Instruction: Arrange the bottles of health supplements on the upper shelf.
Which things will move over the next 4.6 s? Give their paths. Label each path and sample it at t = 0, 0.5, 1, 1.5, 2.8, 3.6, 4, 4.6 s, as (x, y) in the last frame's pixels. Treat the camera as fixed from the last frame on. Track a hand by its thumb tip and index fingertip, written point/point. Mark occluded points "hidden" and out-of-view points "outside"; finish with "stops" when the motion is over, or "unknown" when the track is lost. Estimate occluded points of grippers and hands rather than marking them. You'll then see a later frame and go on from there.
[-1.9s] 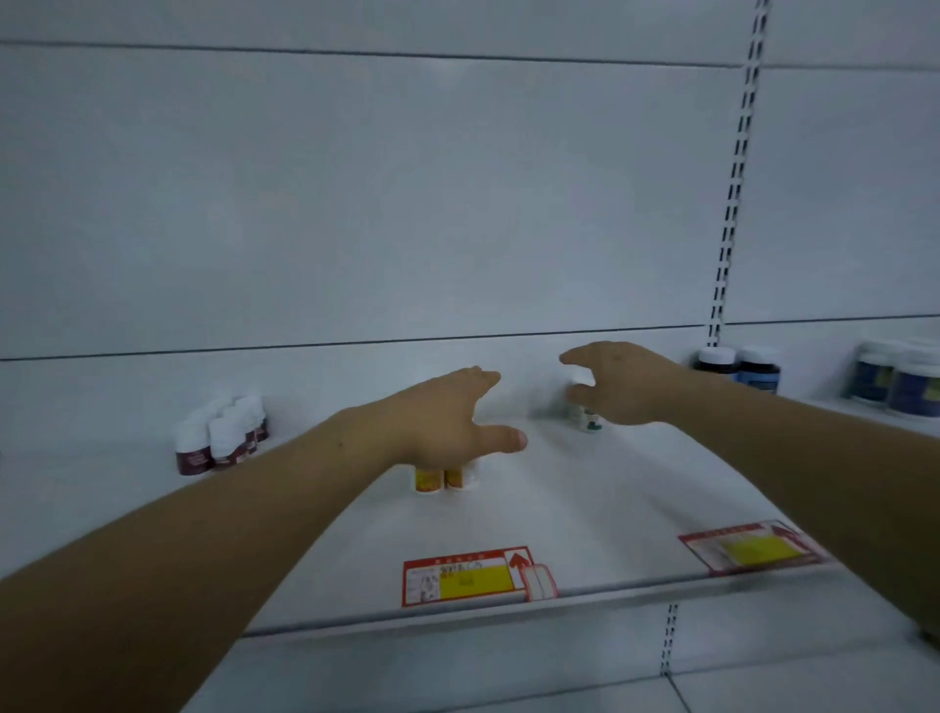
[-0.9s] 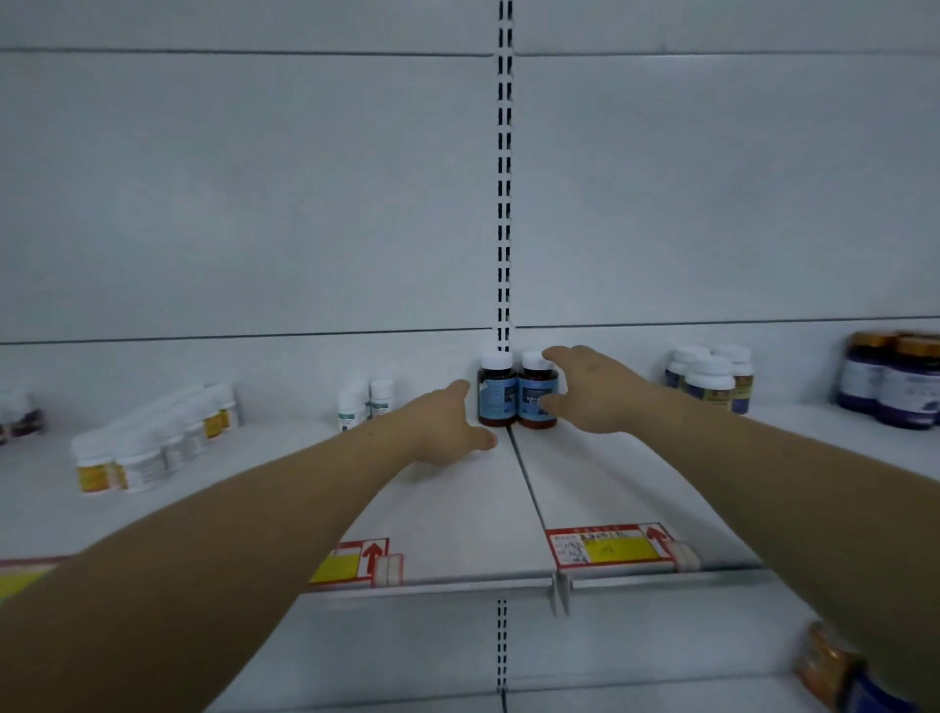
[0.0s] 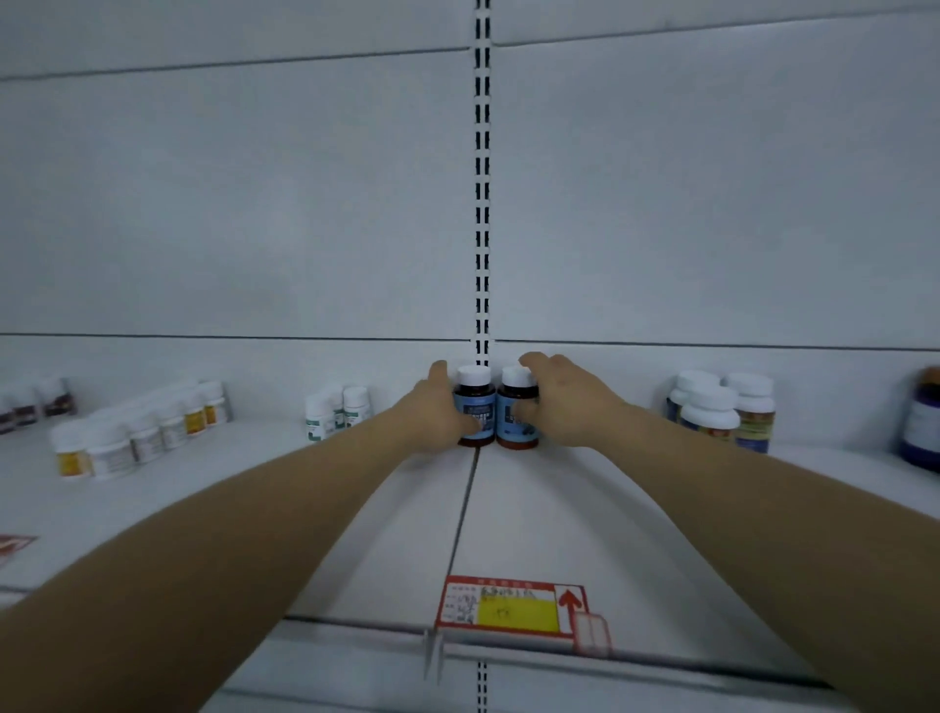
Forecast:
group of white bottles with navy and yellow labels: (721, 410) (721, 410) (714, 422) (706, 424) (689, 418) stops
group of purple bottles with copper caps: (924, 420) (924, 420) (924, 420) (924, 420) outside outside stops
left hand: (477, 420)/(443, 361) (641, 459)/(610, 394) (721, 458)/(669, 392) (730, 460)/(688, 414) outside outside outside outside
right hand: (514, 402)/(521, 364) (695, 351)/(700, 314) (765, 415)/(761, 363) (748, 412)/(739, 377) outside outside outside outside

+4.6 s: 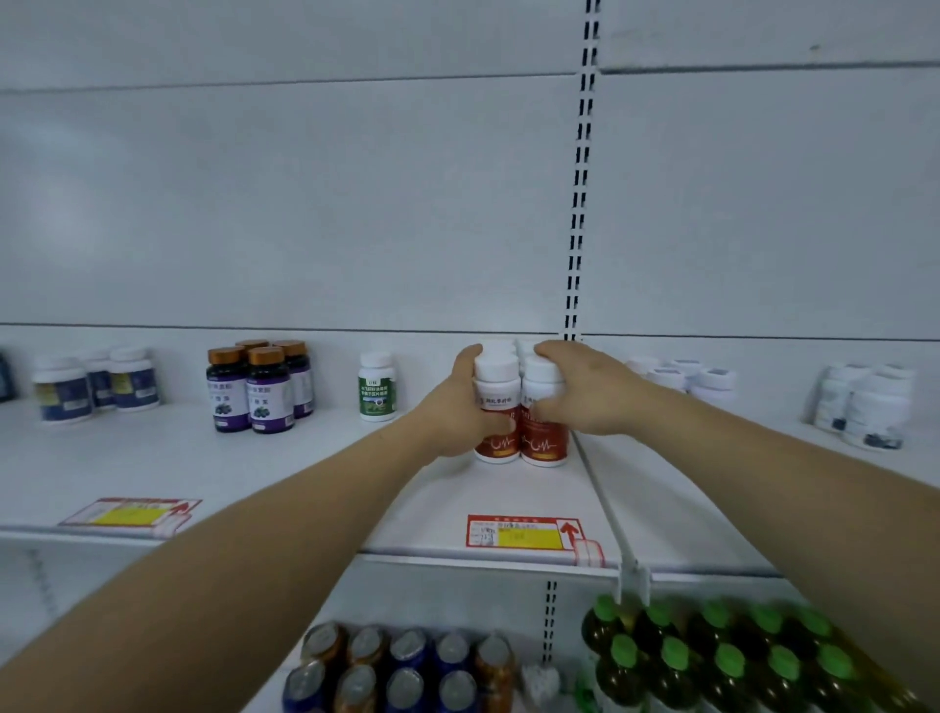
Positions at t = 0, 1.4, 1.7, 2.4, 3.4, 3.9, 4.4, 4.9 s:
group of white bottles with red labels: (520, 404) (484, 393) stops
group of small white bottles with blue print: (684, 379) (682, 403) (673, 404) (649, 399) stops
left hand: (513, 424)/(484, 346) (689, 428)/(646, 377) (675, 430)/(641, 382) (835, 414)/(788, 348) (915, 436)/(849, 379) outside outside outside
right hand: (530, 406)/(529, 356) (725, 423)/(708, 357) (711, 414)/(693, 361) (873, 356)/(872, 306) (901, 399)/(877, 364) outside outside outside

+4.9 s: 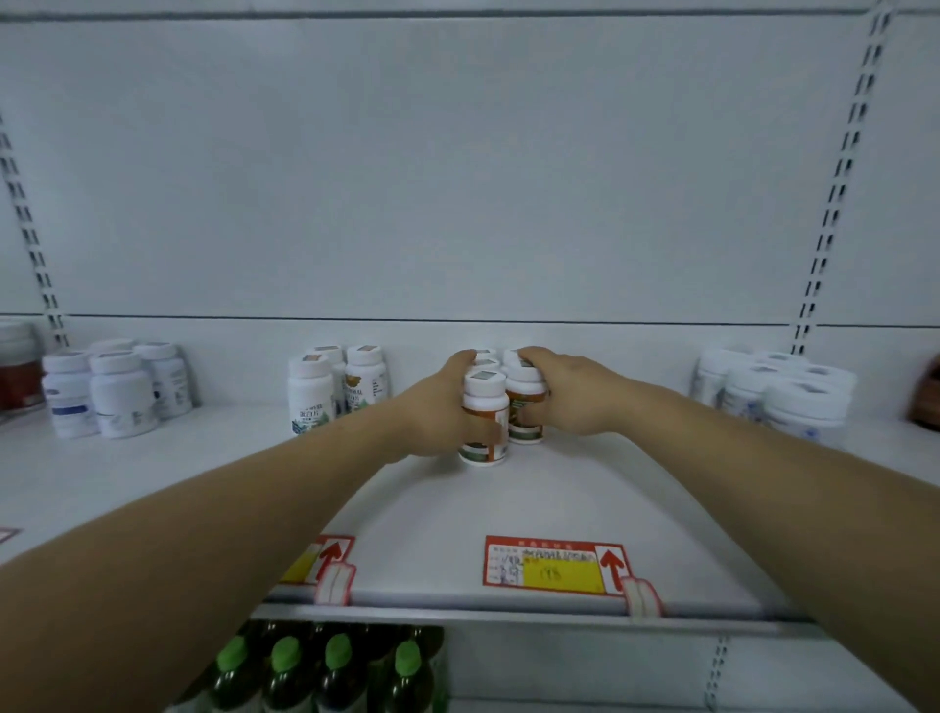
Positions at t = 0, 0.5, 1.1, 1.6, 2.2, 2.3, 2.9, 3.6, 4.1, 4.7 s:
group of white bottles with orange and green labels: (499, 406) (496, 405) (495, 404) (484, 395) stops
group of wide white jars: (774, 394) (774, 394) (774, 394) (774, 394) (783, 417) (776, 418) (776, 416) (753, 404) stops
left hand: (504, 434)/(482, 354) (487, 454)/(481, 355) (498, 419)/(470, 331) (714, 449)/(684, 359) (839, 440)/(854, 392) (842, 438)/(832, 383) (845, 442)/(775, 364) outside outside outside
right hand: (515, 410)/(516, 365) (511, 409)/(515, 357) (545, 375)/(550, 311) (786, 346)/(797, 298) (811, 427)/(782, 357) (802, 427)/(770, 371) (858, 403)/(837, 326) outside outside outside

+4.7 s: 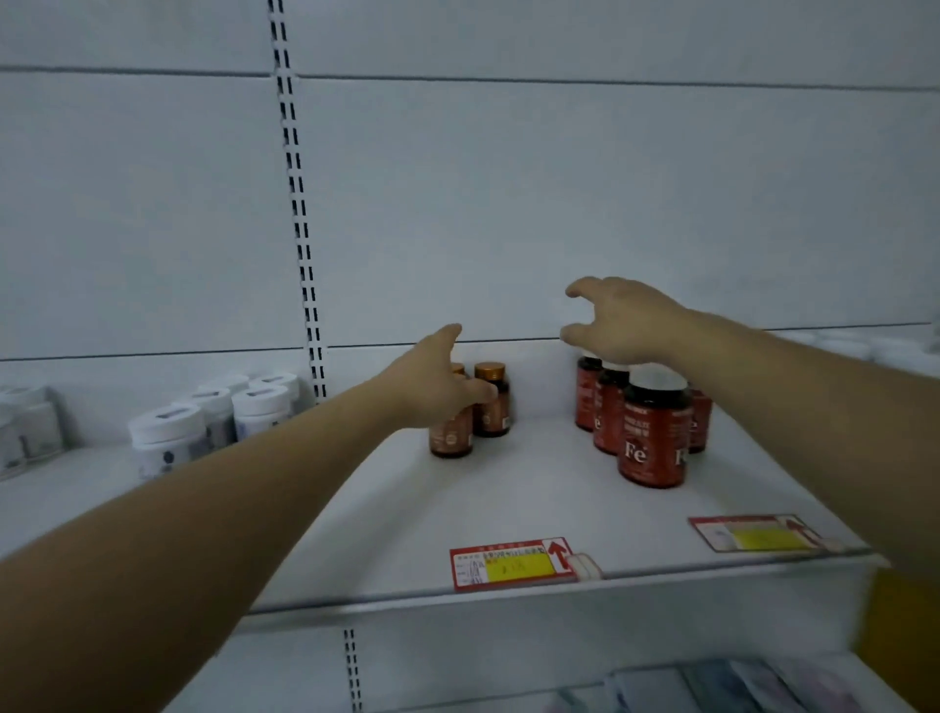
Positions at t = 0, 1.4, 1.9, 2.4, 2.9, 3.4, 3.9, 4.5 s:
group of dark bottles with pink labels: (825, 386) (825, 386) (825, 386) (825, 386) (819, 401) (790, 403) stops
left hand: (496, 383)/(459, 318) (690, 442)/(672, 371) (690, 435)/(655, 384) (847, 400)/(767, 310) outside (939, 435)/(890, 371) (936, 436)/(869, 380) outside/(859, 380)
right hand: (559, 325)/(566, 282) (682, 403)/(673, 342) (730, 411)/(717, 345) (885, 336)/(874, 284) (917, 393)/(897, 328) (898, 382)/(881, 337) (897, 382)/(885, 340) (899, 377)/(881, 328)

